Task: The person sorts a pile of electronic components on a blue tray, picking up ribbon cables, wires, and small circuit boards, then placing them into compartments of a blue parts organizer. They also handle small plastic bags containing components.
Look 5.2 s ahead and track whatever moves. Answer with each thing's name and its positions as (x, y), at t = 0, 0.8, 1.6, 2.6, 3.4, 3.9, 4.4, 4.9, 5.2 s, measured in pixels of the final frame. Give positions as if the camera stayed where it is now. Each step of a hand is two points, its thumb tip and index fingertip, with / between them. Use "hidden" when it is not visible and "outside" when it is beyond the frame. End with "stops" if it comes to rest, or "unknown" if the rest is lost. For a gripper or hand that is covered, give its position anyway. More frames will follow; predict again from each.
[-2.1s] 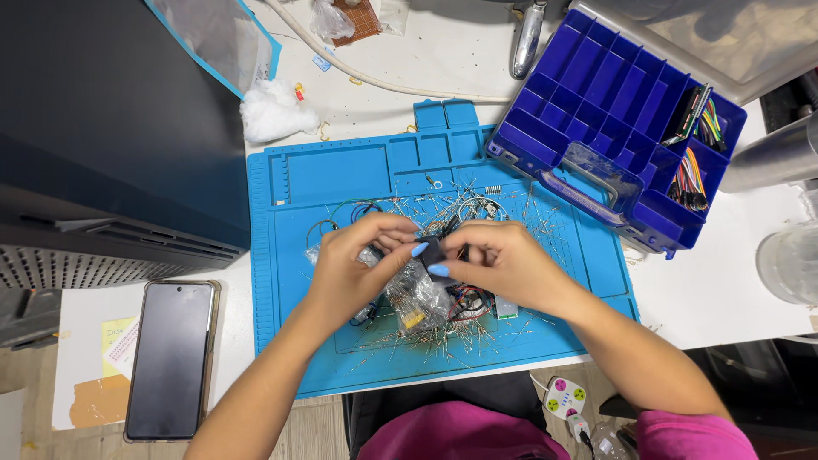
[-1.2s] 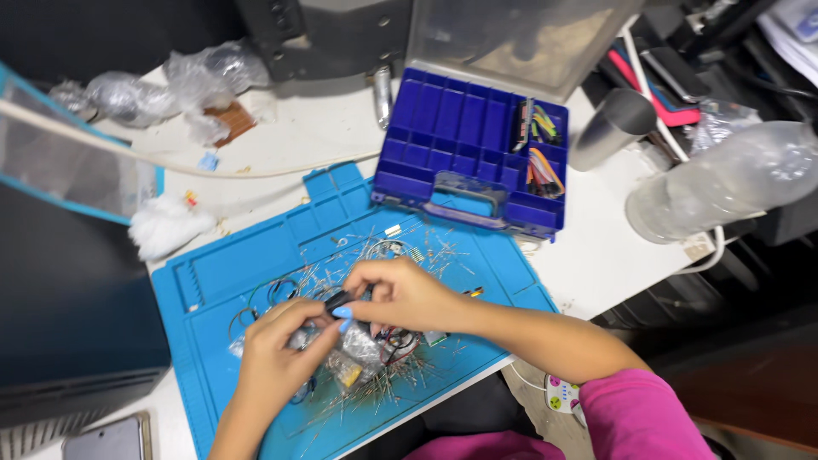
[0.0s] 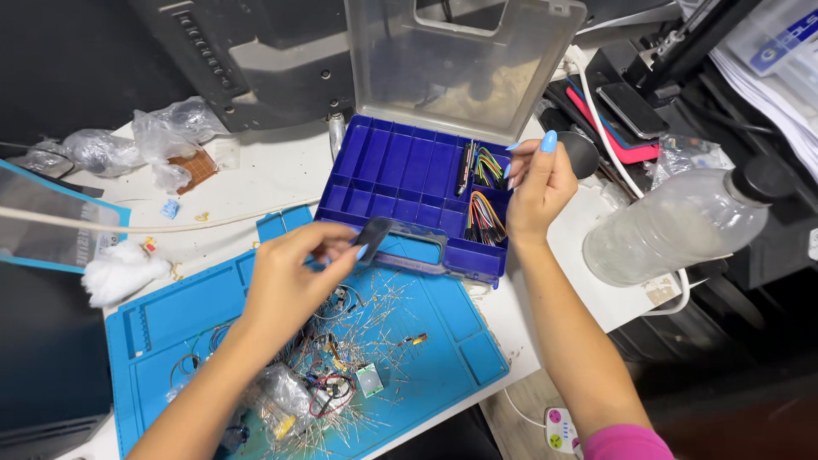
small black circuit module: (372, 238) hidden hidden hidden hidden hidden hidden (425, 167) (425, 167)
green circuit boards: (467, 167) (467, 167) hidden (447, 158) (446, 160) (447, 154) (449, 148) (436, 164) (436, 164)
left hand: (355, 249)/(356, 237) (430, 158)/(432, 153) (466, 178)/(465, 168) (432, 166)/(428, 171) (424, 165)/(421, 163) (429, 173)/(434, 164) (437, 179)/(439, 173) (414, 192)/(397, 169) (298, 243)/(278, 218)
right hand: (552, 140)/(516, 152) (527, 139)/(496, 160) (528, 140)/(496, 160) (522, 140)/(494, 162) (515, 141)/(489, 164) (513, 141)/(488, 164) (507, 141)/(485, 164) (490, 146)/(480, 166) (503, 138)/(488, 164)

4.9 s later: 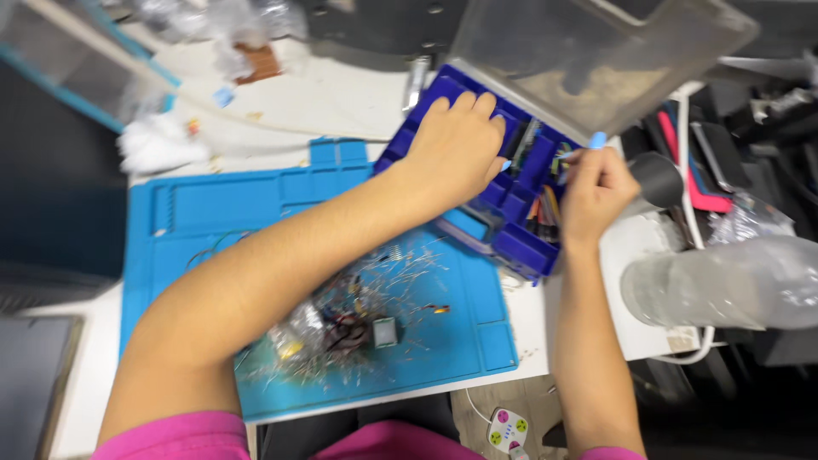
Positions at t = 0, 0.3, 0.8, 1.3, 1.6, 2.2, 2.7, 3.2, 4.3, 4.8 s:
clear bag of yellow-taped resistors: (298, 331) (298, 331) (298, 331) (307, 310) (317, 279) (365, 242) (347, 255) (323, 264) (341, 254) (347, 254)
left hand: (496, 164)/(489, 135) (376, 173)/(361, 141) (284, 287)/(285, 262) (288, 306)/(277, 294) (284, 280)/(277, 273) (296, 266)/(302, 243) (310, 282)/(320, 242) (289, 253)/(293, 258) (301, 256)/(303, 238) (300, 265)/(289, 227)
right hand: (592, 145)/(569, 162) (608, 141)/(576, 162) (612, 145)/(578, 175) (349, 239)/(355, 268) (316, 287)/(325, 257) (377, 227)/(374, 226) (365, 234)/(366, 246) (351, 238)/(341, 240) (357, 266)/(354, 260) (353, 259)/(357, 243)

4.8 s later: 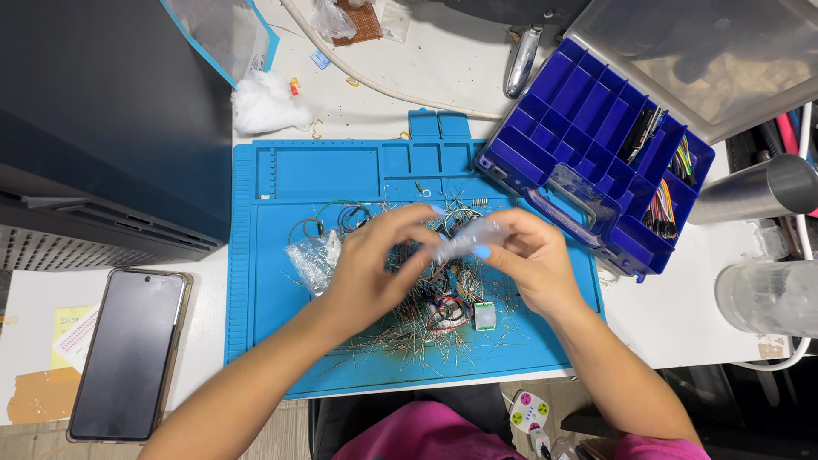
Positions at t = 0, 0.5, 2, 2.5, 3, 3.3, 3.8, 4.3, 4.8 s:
clear bag of yellow-taped resistors: (468, 240) (474, 258) (455, 247) (459, 250) (446, 253) (437, 247) (457, 256) (570, 281) (647, 257)
left hand: (435, 250)/(440, 212) (445, 260)/(452, 218) (436, 253)/(436, 242) (449, 262)/(443, 247) (440, 262)/(449, 240) (440, 249)/(445, 227) (446, 267)/(445, 230) (563, 274)/(580, 264) (618, 234)/(631, 236)
right hand: (475, 246)/(476, 230) (466, 261)/(481, 209) (458, 257)/(456, 248) (467, 258)/(460, 251) (467, 254)/(452, 243) (472, 259)/(447, 244) (477, 265)/(476, 240) (597, 295)/(616, 265) (683, 268)/(696, 270)

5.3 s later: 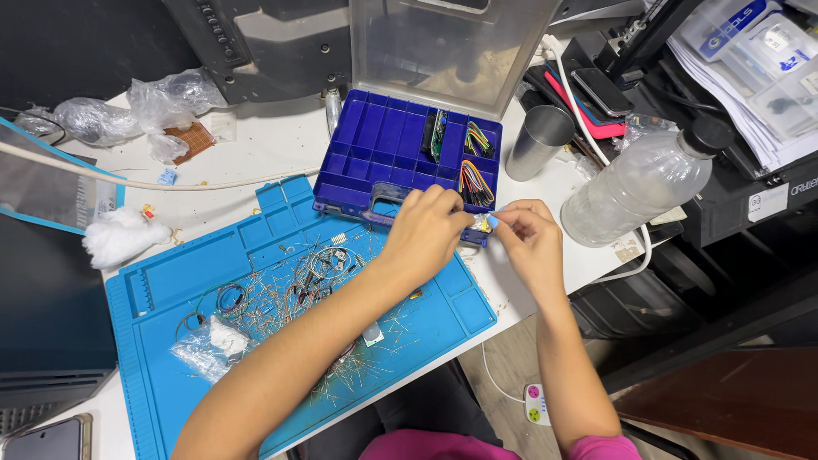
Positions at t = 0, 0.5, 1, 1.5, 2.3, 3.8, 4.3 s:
clear bag of yellow-taped resistors: (479, 222) (477, 226) (461, 220) stops
clear bag with white components: (211, 349) (211, 349) (211, 349) (211, 349) (236, 346) (301, 290) (313, 306)
left hand: (459, 224)/(465, 223) (462, 234)/(460, 231) (367, 221)/(384, 200) (214, 271)/(217, 262) (213, 358)/(216, 326) (259, 306)/(273, 297) (277, 312)/(274, 291)
right hand: (494, 221)/(494, 215) (501, 240)/(490, 229) (502, 227)/(492, 207) (314, 239)/(313, 241) (311, 263)/(308, 269) (320, 273)/(330, 286) (328, 302)/(322, 290)

